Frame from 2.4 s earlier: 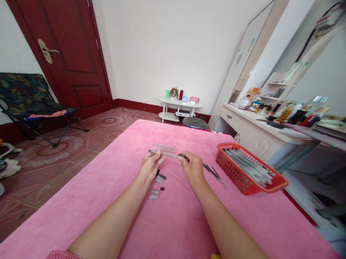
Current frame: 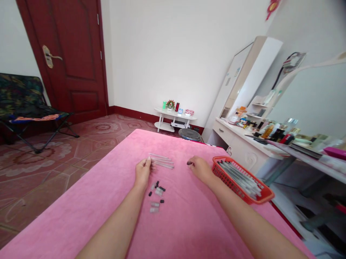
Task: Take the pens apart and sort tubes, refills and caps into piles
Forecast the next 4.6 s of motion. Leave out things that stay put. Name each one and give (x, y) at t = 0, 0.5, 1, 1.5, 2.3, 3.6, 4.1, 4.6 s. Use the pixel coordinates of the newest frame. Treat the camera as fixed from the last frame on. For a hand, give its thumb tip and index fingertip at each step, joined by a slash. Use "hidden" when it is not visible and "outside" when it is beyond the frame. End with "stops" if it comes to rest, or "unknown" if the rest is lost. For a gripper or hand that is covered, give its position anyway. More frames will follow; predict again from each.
black pen refill: hidden hidden hidden hidden hidden (185, 187) (185, 187) (190, 175)
left hand: (152, 157)/(154, 162) (163, 167)/(165, 164) (158, 166)/(161, 161) (158, 166)/(161, 161) (161, 167)/(164, 163) (162, 168)/(165, 164) (163, 169)/(166, 164) (163, 170)/(168, 166)
right hand: (192, 165)/(188, 165) (173, 170)/(172, 168) (165, 186)/(163, 184) (160, 191)/(159, 188) (200, 176)/(197, 174) (199, 188)/(201, 188) (204, 196)/(202, 193) (203, 185)/(200, 184)

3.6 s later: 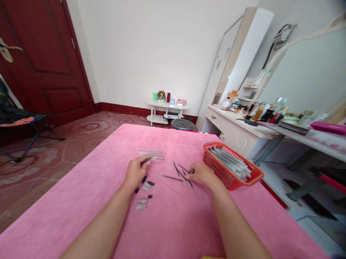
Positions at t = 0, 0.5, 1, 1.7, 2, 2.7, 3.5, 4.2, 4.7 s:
clear pen tube: (146, 161) (147, 162) (149, 162) (149, 163) (152, 164) (137, 156) (135, 152) (141, 157) (149, 162)
black pen refill: (174, 178) (174, 178) (179, 166) (175, 166) (172, 165) hidden hidden hidden hidden
black pen end cap: hidden hidden hidden hidden hidden (150, 183) (156, 183) (162, 170) (167, 165)
left hand: (149, 162)/(153, 157) (150, 163)/(153, 157) (150, 164)/(155, 158) (151, 164)/(157, 160) (152, 166)/(158, 162) (142, 156)/(145, 152) (137, 154)/(138, 150) (146, 158)/(148, 152) (152, 163)/(158, 159)
right hand: (189, 177)/(191, 177) (194, 185)/(193, 182) (193, 173)/(190, 173) (191, 172)/(188, 173) (192, 168)/(187, 168) (160, 173)/(159, 167) (158, 185)/(156, 186) (159, 173)/(160, 175) (168, 163)/(168, 166)

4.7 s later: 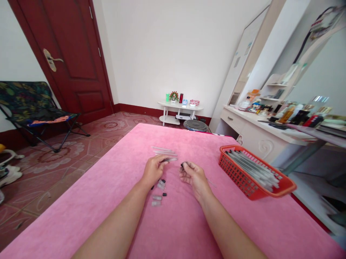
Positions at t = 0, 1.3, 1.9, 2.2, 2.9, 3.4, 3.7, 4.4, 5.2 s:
clear pen tube: (164, 161) (169, 166) stops
left hand: (167, 162)/(173, 158) (170, 167)/(176, 164) (170, 167)/(176, 164) (170, 167)/(176, 164) (171, 168)/(176, 167) (171, 168)/(174, 171) (170, 168)/(176, 167) stops
right hand: (183, 163)/(183, 166) (184, 168)/(182, 165) (184, 168)/(183, 165) (184, 168)/(182, 166) (184, 168)/(182, 173) (184, 168)/(182, 167) (184, 168)/(180, 167) (184, 165)/(183, 173) (182, 167)/(182, 175)

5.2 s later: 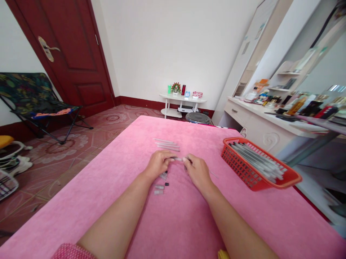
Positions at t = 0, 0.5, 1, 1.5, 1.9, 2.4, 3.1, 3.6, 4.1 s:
clear pen tube: (171, 158) (164, 153) (166, 153) (159, 144) (161, 146) (160, 147) (164, 149) (168, 149) (172, 150)
black pen end cap: (180, 154) (177, 151) (178, 151) (147, 138) (147, 141) (147, 141) (149, 141) (154, 141) (156, 145)
clear pen cap: (159, 187) (158, 189) (173, 169) (186, 155) (183, 160) (177, 165) (182, 160) (183, 158) (189, 157)
left hand: (173, 159)/(179, 158) (167, 154)/(174, 149) (167, 155)/(175, 150) (161, 140)/(158, 141) (159, 142)/(159, 141) (159, 142)/(160, 141) (162, 143)/(161, 143) (168, 145)/(168, 146) (174, 149)/(171, 148)
right hand: (184, 159)/(185, 166) (158, 190)/(157, 186) (172, 169)/(167, 164) (189, 153)/(190, 151) (186, 157)/(187, 158) (177, 168)/(178, 164) (183, 160)/(182, 160) (183, 159)/(181, 157) (189, 158)/(186, 157)

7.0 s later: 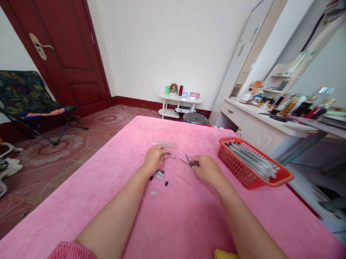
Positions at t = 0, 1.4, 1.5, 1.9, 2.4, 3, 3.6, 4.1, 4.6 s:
clear pen tube: (167, 155) (158, 143) (164, 147) (170, 154) (172, 155) stops
black pen end cap: (166, 183) (170, 171) (178, 161) (186, 154) (185, 156) (185, 159) hidden hidden hidden
left hand: (166, 156)/(171, 155) (163, 145)/(164, 140) (166, 149)/(171, 145) (172, 155)/(179, 153) (172, 156)/(178, 155) stops
right hand: (197, 167)/(191, 166) (173, 174)/(168, 173) (179, 165)/(175, 162) (188, 157)/(185, 153) (187, 158)/(184, 156) (187, 156)/(187, 164) (185, 157)/(186, 162) (184, 158)/(185, 161) (185, 155)/(186, 165)

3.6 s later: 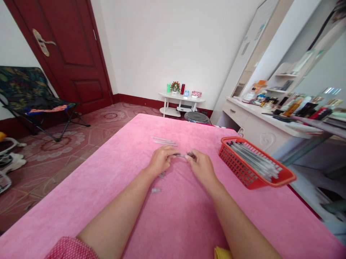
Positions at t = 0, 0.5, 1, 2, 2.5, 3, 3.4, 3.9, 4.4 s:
clear pen tube: (174, 155) (174, 155) (173, 156) (159, 144) (159, 145) (161, 146) (162, 145) (168, 148) (170, 149)
black pen end cap: hidden hidden hidden (148, 135) (148, 136) (151, 136) (150, 140) (155, 141) (156, 143)
clear pen cap: (162, 173) (162, 173) (162, 173) (162, 173) (161, 175) (176, 162) (184, 157) (184, 156) (186, 154)
left hand: (174, 157)/(181, 155) (174, 156)/(181, 155) (174, 156)/(182, 155) (160, 141)/(155, 139) (160, 141)/(155, 140) (162, 141)/(157, 139) (163, 141)/(161, 142) (169, 144)/(166, 143) (172, 146)/(168, 146)
right hand: (187, 156)/(188, 161) (185, 156)/(186, 159) (186, 154)/(187, 163) (176, 177)/(167, 178) (163, 176)/(156, 171) (176, 164)/(173, 161) (186, 152)/(186, 153) (184, 155)/(184, 154) (187, 154)/(188, 155)

